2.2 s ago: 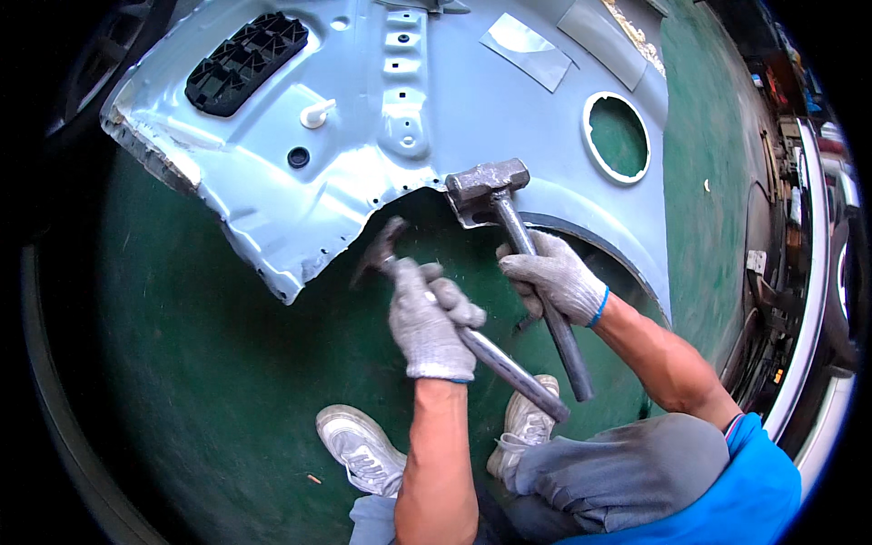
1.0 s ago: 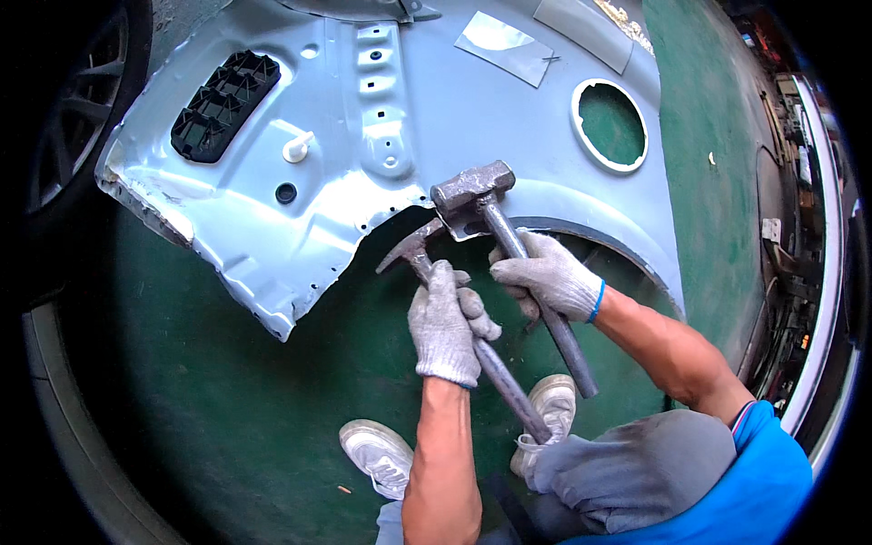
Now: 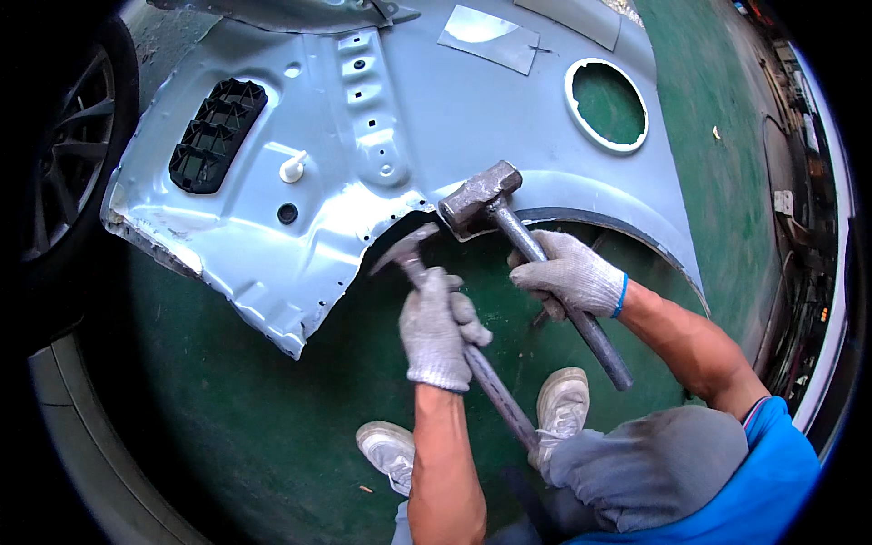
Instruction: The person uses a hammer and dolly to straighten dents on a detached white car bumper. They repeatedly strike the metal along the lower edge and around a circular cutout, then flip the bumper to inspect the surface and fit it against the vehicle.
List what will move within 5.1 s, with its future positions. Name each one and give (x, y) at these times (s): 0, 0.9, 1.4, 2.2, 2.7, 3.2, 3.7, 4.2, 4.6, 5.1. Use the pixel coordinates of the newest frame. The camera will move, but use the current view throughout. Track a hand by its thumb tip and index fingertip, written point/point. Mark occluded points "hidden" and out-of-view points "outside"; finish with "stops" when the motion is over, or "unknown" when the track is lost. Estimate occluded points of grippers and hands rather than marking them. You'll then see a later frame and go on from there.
heavy block-head sledge hammer: (531, 251) (522, 254) (523, 256) (470, 376) (467, 420) (524, 375) (540, 340) (533, 340) stops
slim chisel-peen body hammer: (450, 330) (451, 325) (451, 334) (486, 349) (578, 241) (605, 196) (567, 236) (550, 218) (550, 203) (554, 176)
left hand: (428, 267)/(450, 283) (424, 280)/(448, 288) (441, 299)/(458, 308) (467, 356)/(470, 320) (454, 368)/(451, 379) (484, 304)/(515, 318) (508, 280)/(534, 289) (505, 287)/(521, 296) stops
right hand: (514, 276)/(520, 266) (505, 276)/(511, 269) (510, 278)/(520, 275) (488, 368)/(486, 327) (577, 271)/(569, 240) (633, 217)/(611, 214) (601, 265)/(559, 222) (592, 242)/(543, 203) (574, 228)/(530, 181) (582, 202)/(540, 173)

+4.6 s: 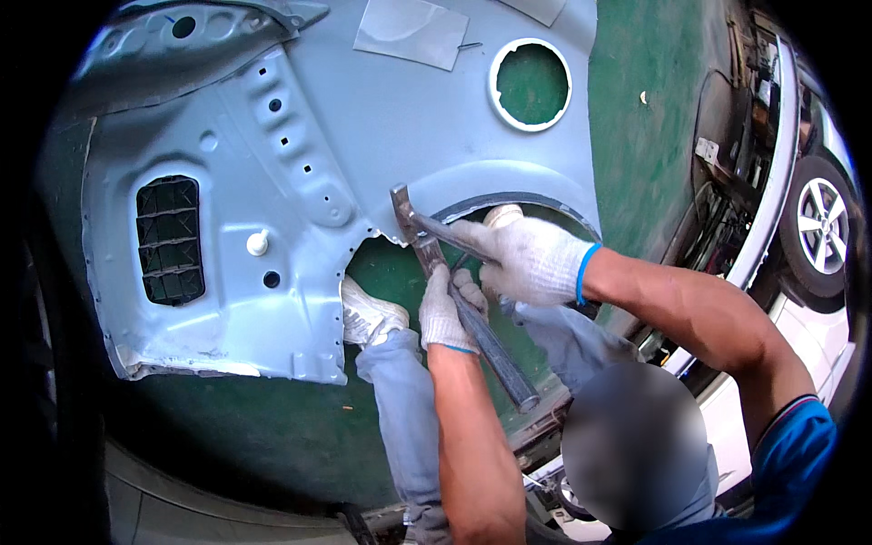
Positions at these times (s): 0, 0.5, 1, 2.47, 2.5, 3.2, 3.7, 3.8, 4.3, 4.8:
slim chisel-peen body hammer: (473, 248) (475, 215) (485, 232) (508, 226) (504, 218) (487, 199) (498, 225) (501, 237) (495, 202) (500, 228)
left hand: (437, 262)/(448, 266) (436, 265)/(448, 270) (438, 263)/(459, 267) (449, 249)/(477, 255) (448, 248)/(476, 255) (456, 250)/(476, 256) (453, 251)/(476, 258) (460, 254)/(479, 261) stops
right hand: (489, 272)/(457, 223) (496, 245)/(464, 205) (498, 244)/(467, 202) (527, 249)/(491, 197) (525, 244)/(490, 191) (512, 242)/(493, 181) (523, 262)/(499, 208) (527, 272)/(502, 221) (518, 247)/(502, 192) (521, 256)/(500, 212)

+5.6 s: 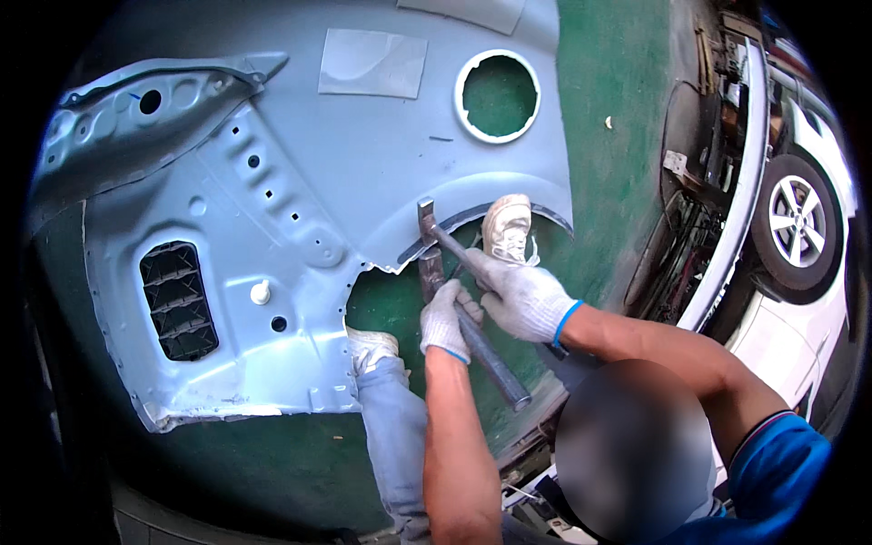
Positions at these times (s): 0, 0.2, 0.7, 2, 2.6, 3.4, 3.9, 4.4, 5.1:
slim chisel-peen body hammer: (477, 266) (479, 267) (485, 252) (480, 251) (482, 254) (483, 255) (478, 235) (476, 234) (492, 256)
left hand: (450, 278)/(458, 287) (453, 282)/(462, 289) (454, 283)/(465, 286) (463, 279)/(468, 284) (462, 278)/(468, 285) (464, 285)/(467, 290) (461, 282)/(465, 287) (459, 278)/(464, 285) (468, 280)/(474, 283)
right hand: (493, 294)/(475, 252) (497, 288)/(475, 245) (502, 277)/(481, 229) (498, 281)/(479, 236) (502, 279)/(479, 235) (499, 276)/(479, 235) (496, 266)/(478, 218) (496, 260)/(471, 214) (510, 277)/(488, 241)

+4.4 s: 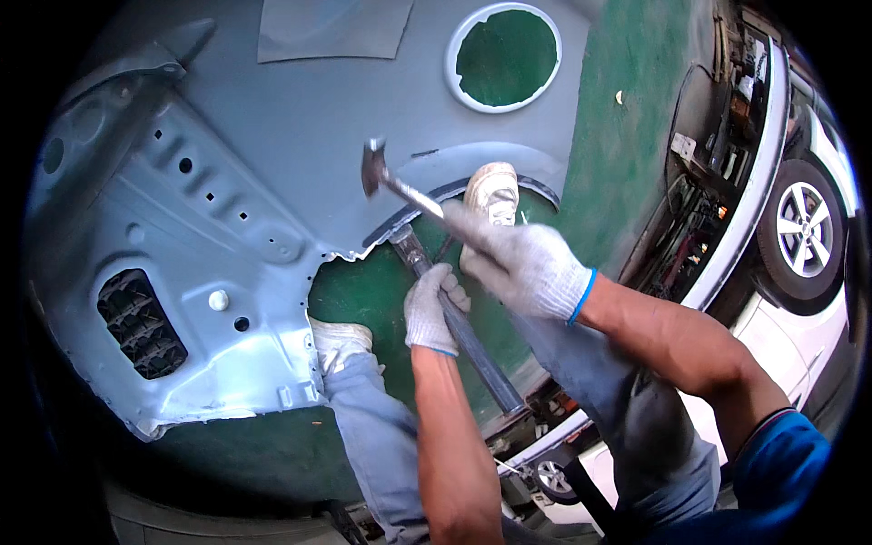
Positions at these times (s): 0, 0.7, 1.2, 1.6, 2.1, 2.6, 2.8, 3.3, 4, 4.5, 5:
slim chisel-peen body hammer: (456, 229) (476, 250) (469, 210) (480, 242) (471, 209) (489, 240) (488, 247) (485, 211) (491, 245) (491, 240) (460, 255)
left hand: (439, 266)/(445, 273) (450, 268)/(456, 271) (452, 265)/(458, 267) (452, 265)/(459, 268) (449, 262)/(455, 265) (456, 260)/(461, 263) (457, 260)/(464, 263) (455, 262)/(462, 264) (459, 263)/(465, 267) (460, 259)/(467, 264) (439, 267)/(446, 271)
right hand: (479, 260)/(452, 204) (495, 276)/(472, 232) (493, 257)/(476, 199) (498, 265)/(478, 220) (494, 255)/(472, 204) (507, 261)/(485, 218) (504, 269)/(483, 225) (505, 257)/(485, 211) (508, 268)/(486, 226) (517, 270)/(494, 226) (490, 278)/(463, 235)

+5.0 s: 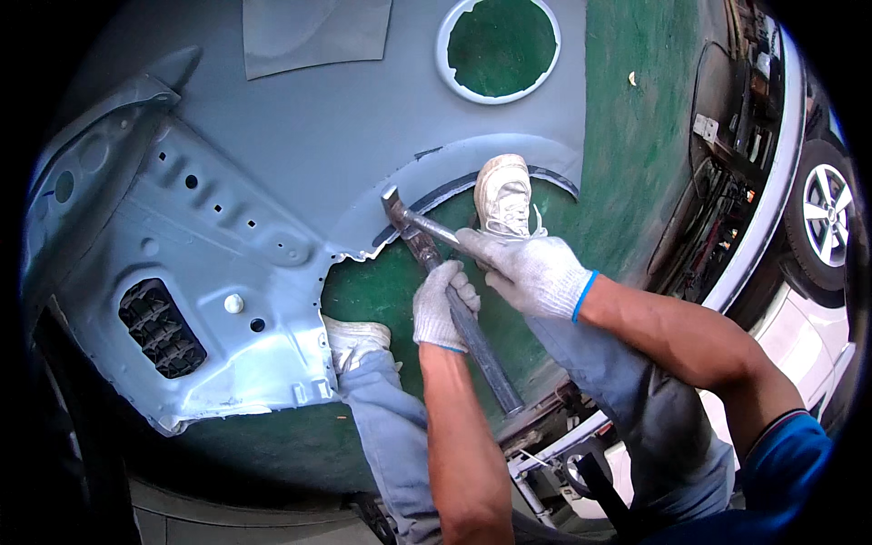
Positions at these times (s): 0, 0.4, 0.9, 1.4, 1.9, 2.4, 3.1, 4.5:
white car quarter panel: (270, 161) (270, 161) (270, 161) (270, 161) (270, 161) (270, 161) (270, 161) (254, 173)
heavy block-head sledge hammer: (454, 301) (454, 306) (451, 308) (452, 312) (450, 314) (439, 312) (403, 337) (335, 352)
slim chisel-peen body hammer: (466, 248) (449, 236) (464, 249) (453, 254) (453, 263) (444, 266) (491, 322) (386, 310)
left hand: (449, 260)/(457, 264) (446, 266)/(452, 270) (444, 269)/(452, 269) (446, 272)/(450, 277) (445, 273)/(447, 278) (437, 270)/(441, 276) (411, 321)/(404, 323) (335, 366)/(324, 367)
right hand: (497, 271)/(468, 228) (480, 267)/(451, 215) (494, 275)/(466, 229) (484, 275)/(453, 229) (493, 287)/(461, 242) (476, 296)/(444, 254) (496, 356)/(510, 345) (325, 335)/(301, 324)

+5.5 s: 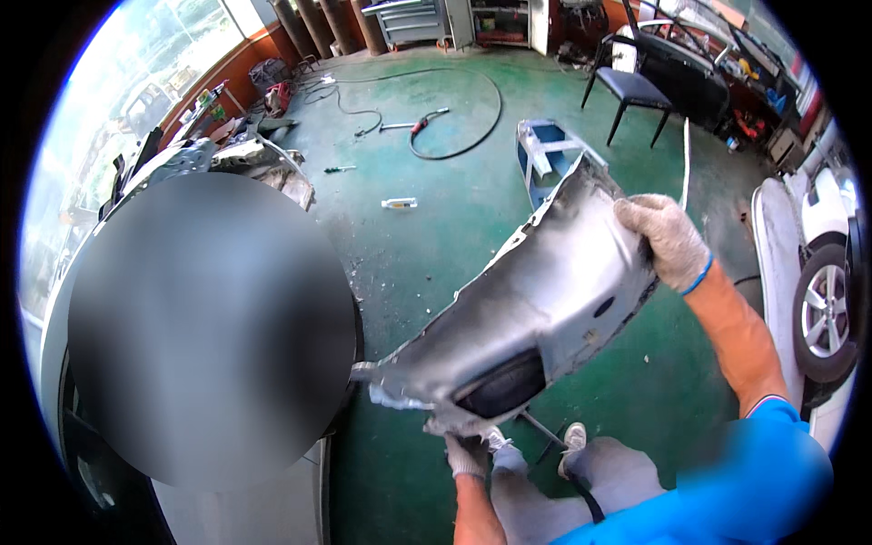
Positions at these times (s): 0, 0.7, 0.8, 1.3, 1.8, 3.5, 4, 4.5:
white car quarter panel: (525, 307) (547, 167) (591, 142) (648, 177) (597, 142) (529, 278) (510, 322) (452, 302)
left hand: (441, 458)/(460, 447) (452, 274)/(457, 256) (493, 236)/(483, 217) (488, 235)/(487, 229) (418, 77)/(371, 60) (498, 196)/(507, 207) (448, 307)/(456, 310) (414, 294)/(421, 296)

